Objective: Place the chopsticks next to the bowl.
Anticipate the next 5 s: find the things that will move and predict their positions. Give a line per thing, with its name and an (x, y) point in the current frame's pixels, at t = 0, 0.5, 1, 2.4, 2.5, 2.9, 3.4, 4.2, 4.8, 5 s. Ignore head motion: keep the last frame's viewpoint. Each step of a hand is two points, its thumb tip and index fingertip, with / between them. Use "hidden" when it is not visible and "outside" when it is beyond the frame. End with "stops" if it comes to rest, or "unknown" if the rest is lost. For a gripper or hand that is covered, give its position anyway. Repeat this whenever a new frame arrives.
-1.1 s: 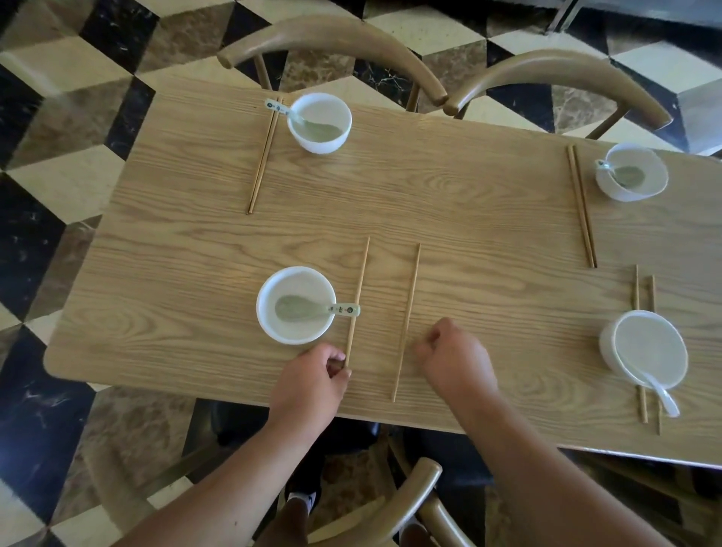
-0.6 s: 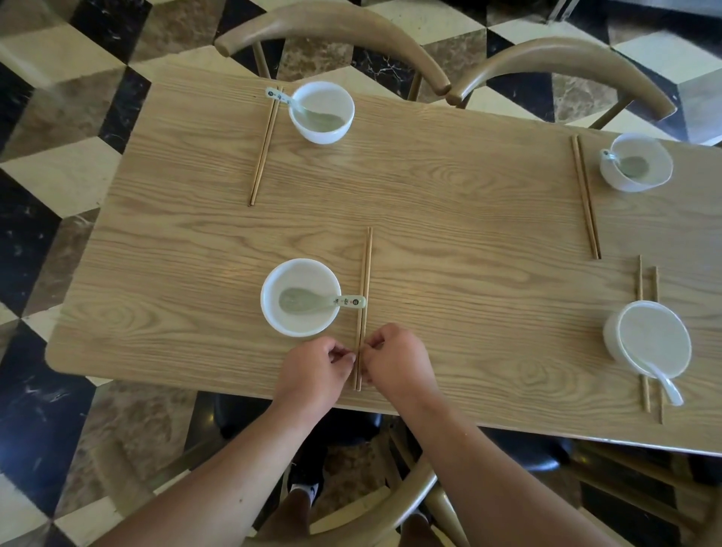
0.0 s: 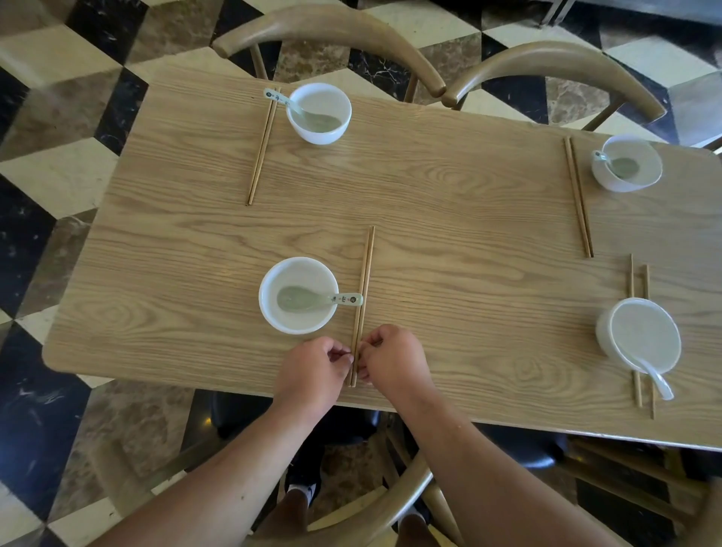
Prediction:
wooden chopstick: (635, 329) (635, 329) (635, 329) (638, 326) (640, 326) (648, 327) (653, 328) (653, 333) stops
wooden chopstick: (650, 341) (650, 341) (650, 341) (674, 339) (706, 342) (689, 335) (706, 325) (657, 341) stops
left hand: (347, 353)/(348, 354) (345, 356)/(347, 359) (585, 412)/(583, 433) (648, 393)/(649, 403) (647, 393)/(653, 403) (646, 394)/(656, 403) (646, 394)/(655, 403) (649, 395)/(652, 400) (643, 396)/(648, 405) (643, 398)/(646, 405)
right hand: (368, 347)/(362, 352) (369, 348)/(366, 357) (650, 422)/(642, 430) (702, 368)/(693, 359) outside outside/(703, 316) (695, 363)/(697, 352) (656, 375)/(661, 383) (664, 391)/(658, 391) (664, 392)/(657, 392)

